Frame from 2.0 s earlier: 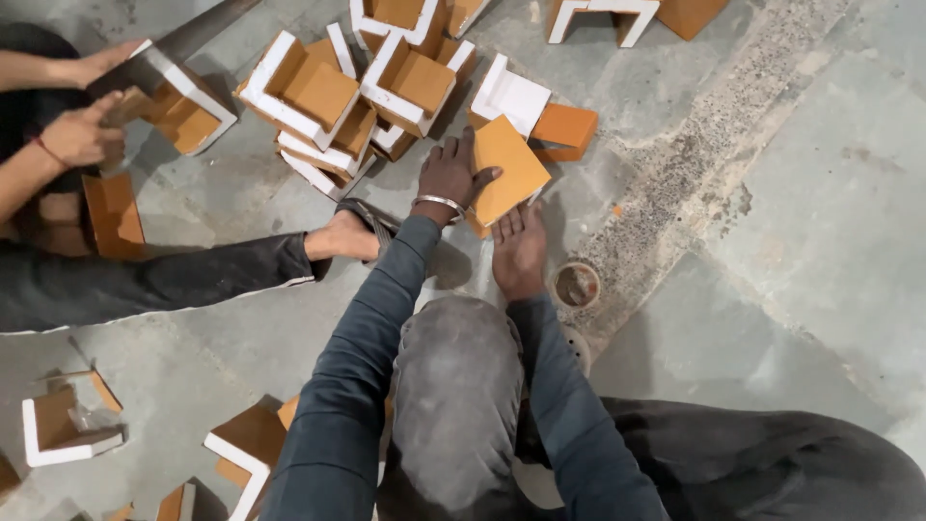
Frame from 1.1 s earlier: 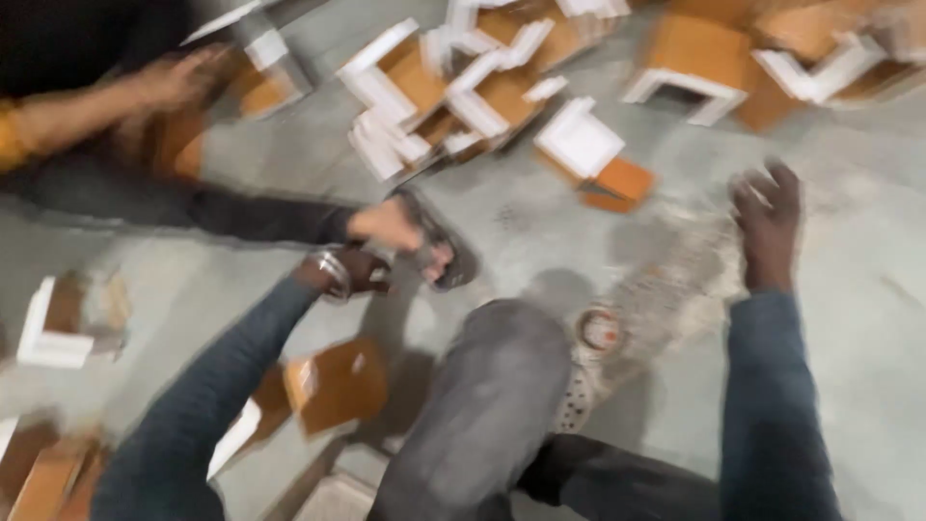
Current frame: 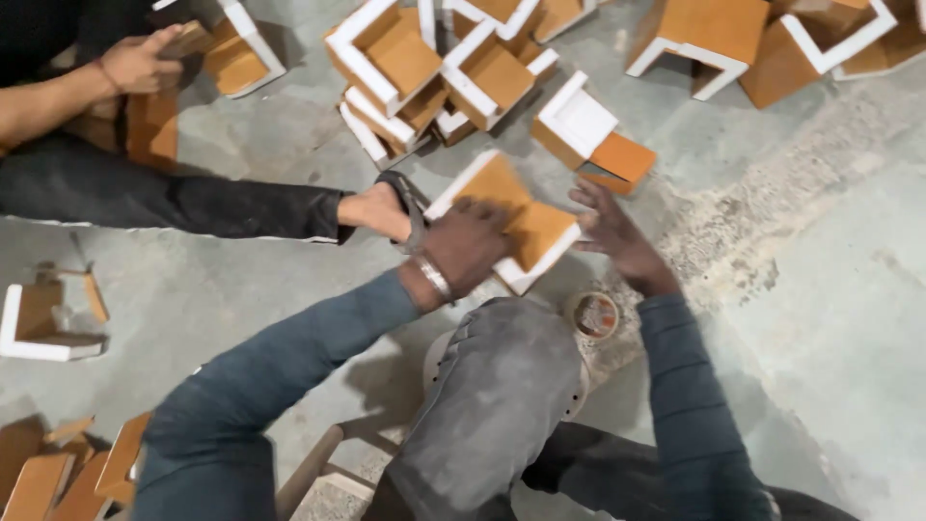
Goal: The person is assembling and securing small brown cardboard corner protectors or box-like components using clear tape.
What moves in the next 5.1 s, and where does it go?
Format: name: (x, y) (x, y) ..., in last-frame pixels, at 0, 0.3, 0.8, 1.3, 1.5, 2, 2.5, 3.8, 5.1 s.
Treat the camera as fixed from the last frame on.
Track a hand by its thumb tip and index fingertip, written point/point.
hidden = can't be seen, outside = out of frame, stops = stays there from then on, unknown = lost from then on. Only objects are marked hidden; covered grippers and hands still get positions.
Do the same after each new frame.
brown cardboard corner protector: (506, 220) (554, 223) (536, 263) (536, 263) (536, 263) (536, 263) (536, 263) (533, 266) (565, 176)
white-lined cardboard corner piece with flap: (587, 133) (587, 133) (587, 133) (586, 127) (577, 142) (584, 136) (596, 151) (641, 197) (593, 238)
left hand: (494, 264)/(505, 251) (535, 246)/(561, 215) (551, 136)/(529, 114) (557, 145)/(546, 140) (552, 153)/(535, 142) (579, 172)/(557, 117) (574, 172)/(558, 143) (541, 248)/(540, 215) (552, 217)/(559, 189)
right hand: (584, 219)/(576, 186) (586, 244)/(593, 219) (625, 192)/(627, 186) (610, 138)/(614, 138) (611, 152)/(614, 149) (598, 168)/(604, 145) (561, 201)/(598, 150) (649, 207)/(674, 193) (573, 259)/(588, 241)

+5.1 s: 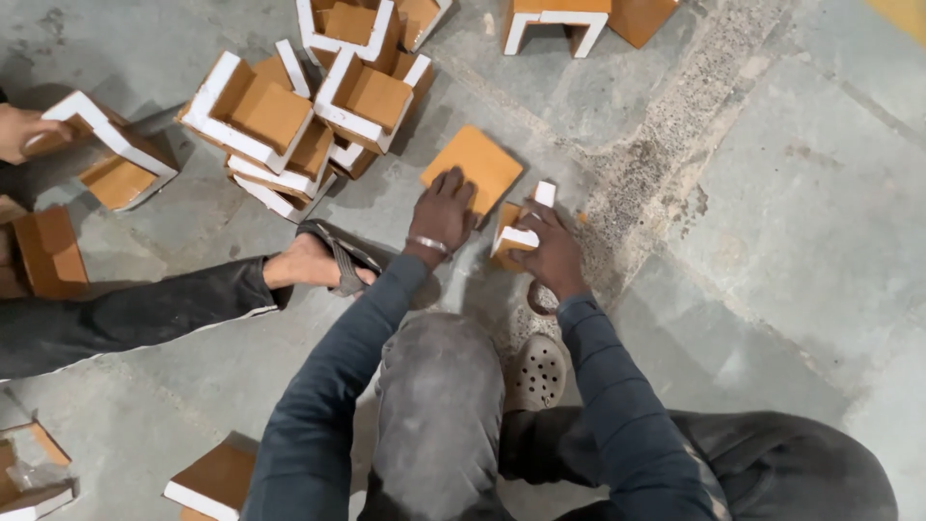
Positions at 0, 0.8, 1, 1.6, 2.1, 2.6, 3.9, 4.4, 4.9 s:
brown cardboard corner protector: (473, 171) (473, 209) (475, 208) (475, 210) (481, 215) (488, 199) (458, 214) (458, 214) (466, 224)
white-lined cardboard corner piece with flap: (522, 226) (524, 212) (527, 211) (528, 213) (532, 227) (532, 224) (512, 248) stops
roll of clear tape: (544, 297) (544, 297) (544, 297) (544, 297) (544, 297) (544, 297) (517, 231) (569, 247) (560, 262)
left hand: (475, 217)/(471, 186) (461, 243)/(466, 224) (461, 245)/(466, 227) (469, 245)/(469, 219) (482, 202)/(432, 163) (515, 236)/(453, 167) (504, 220)/(498, 203) (426, 177)/(425, 184) (427, 194)/(427, 205)
right hand: (511, 254)/(518, 230) (516, 251)/(516, 230) (518, 248)/(520, 230) (515, 249)/(519, 230) (523, 210)/(559, 180) (528, 207)/(551, 206) (520, 246)/(515, 238) (553, 238)/(560, 234) (546, 253)/(552, 248)

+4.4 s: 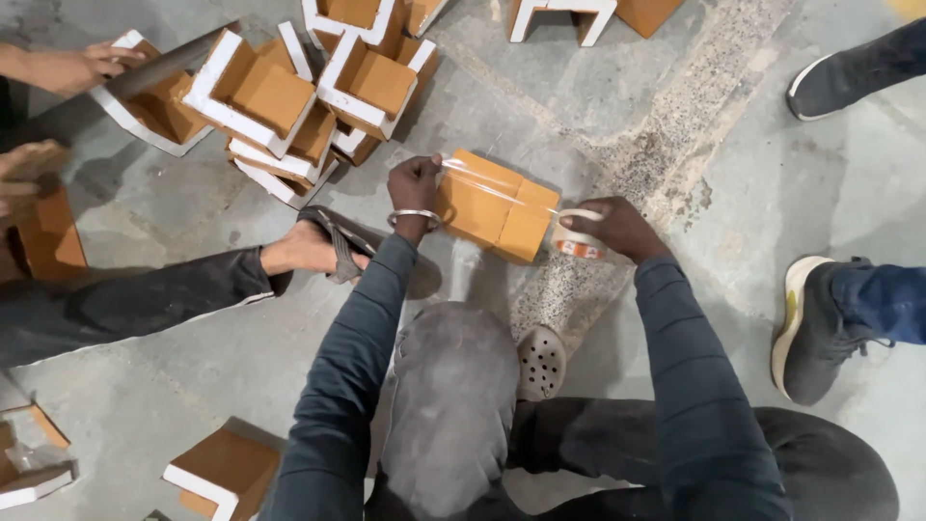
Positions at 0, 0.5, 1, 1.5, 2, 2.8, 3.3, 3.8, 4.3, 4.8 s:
brown cardboard corner protector: (477, 198) (480, 204) (486, 205) (486, 210) (501, 233) (518, 189) (501, 173) (477, 176) (479, 174) (472, 161)
white-lined cardboard corner piece with flap: (530, 221) (530, 221) (534, 226) (531, 230) (526, 233) (515, 239) hidden hidden hidden hidden
roll of clear tape: (579, 233) (566, 247) (564, 254) (571, 253) (507, 209) (555, 225) (530, 217) (544, 226) (552, 233) (571, 246)
left hand: (437, 157)/(434, 165) (435, 175)/(434, 187) (439, 175)/(435, 181) (481, 182)/(451, 205) (474, 199)/(484, 173) (516, 220)/(485, 157) (536, 232)/(517, 172) (527, 205)/(521, 198) (536, 211)/(533, 211) (529, 196)/(529, 197)
right hand: (565, 222)/(570, 219) (554, 238)/(559, 235) (548, 243)/(555, 243) (567, 237)/(568, 229) (481, 177)/(499, 185) (533, 209)/(537, 211) (518, 217)/(518, 213) (519, 219)/(535, 189) (526, 220)/(535, 216) (539, 246)/(539, 233)

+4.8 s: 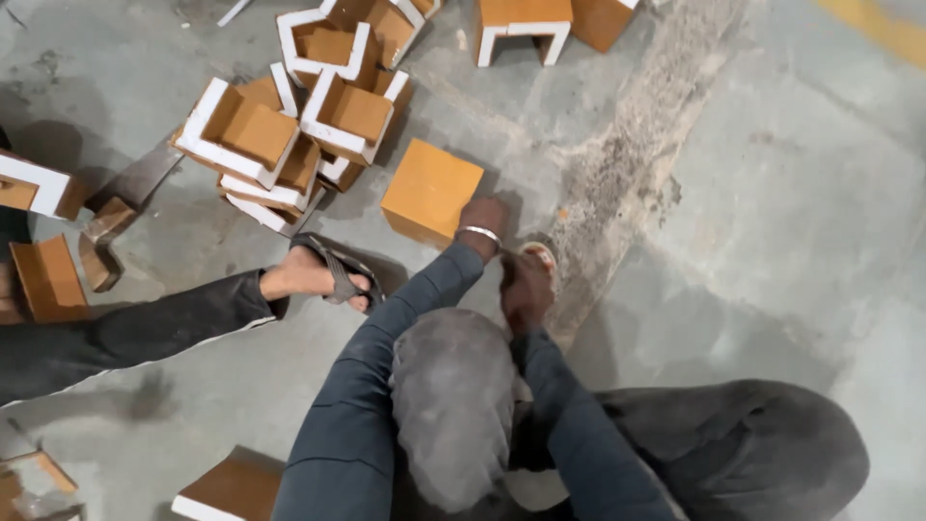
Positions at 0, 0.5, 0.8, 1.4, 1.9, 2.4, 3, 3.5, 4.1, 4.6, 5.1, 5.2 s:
brown cardboard corner protector: (431, 191) (431, 197) (419, 199) (440, 184) (437, 184) (438, 199) (478, 234) (481, 228) (453, 240) stops
white-lined cardboard corner piece with flap: hidden hidden hidden hidden hidden (456, 249) (436, 200) (436, 191) (414, 208) stops
roll of clear tape: (535, 263) hidden hidden hidden (543, 299) (543, 299) (543, 299) (539, 294) (446, 259) (517, 277) (509, 266) (508, 265)
left hand: (494, 219)/(495, 219) (508, 239)/(510, 221) (496, 247)/(498, 238) (444, 204)/(411, 162) (443, 205)/(409, 164) (427, 179)/(401, 167) (452, 233)/(409, 202) (451, 223)/(401, 186) (436, 228)/(439, 221) (391, 172)/(390, 183) (385, 177)/(392, 182) (385, 178)/(389, 179)
right hand: (507, 266)/(506, 254) (469, 214)/(457, 182) (454, 210)/(437, 205) (486, 187)/(477, 174) (471, 183)/(445, 181) (471, 225)/(480, 196) (510, 193)/(506, 192) (550, 315)/(532, 301) (469, 267)/(454, 246) (512, 264)/(520, 255) (513, 264)/(515, 264) (513, 264)/(514, 262)

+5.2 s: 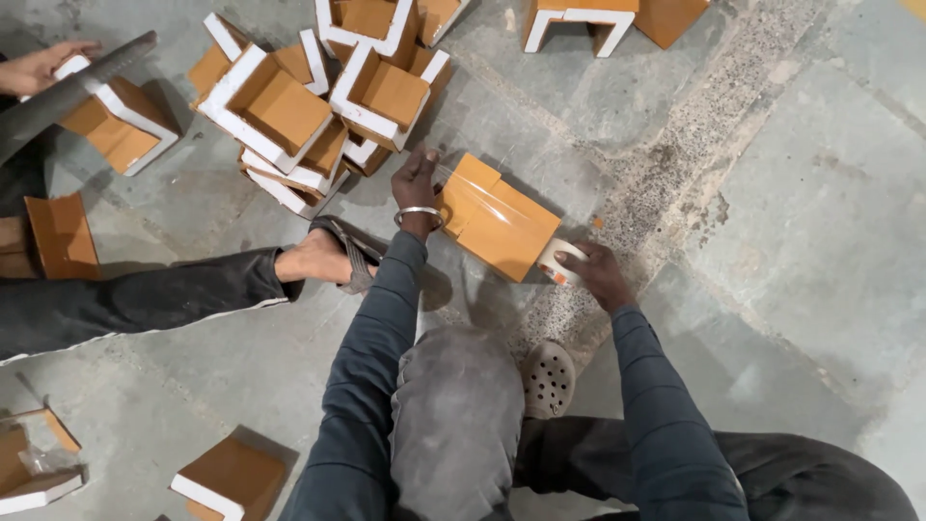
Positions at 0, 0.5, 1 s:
roll of clear tape: (561, 262) (565, 269) (583, 258)
left hand: (431, 152)/(434, 153) (445, 169)/(431, 171) (487, 180)/(453, 207)
right hand: (558, 257)/(558, 254) (550, 261)/(551, 261) (571, 247)/(568, 238)

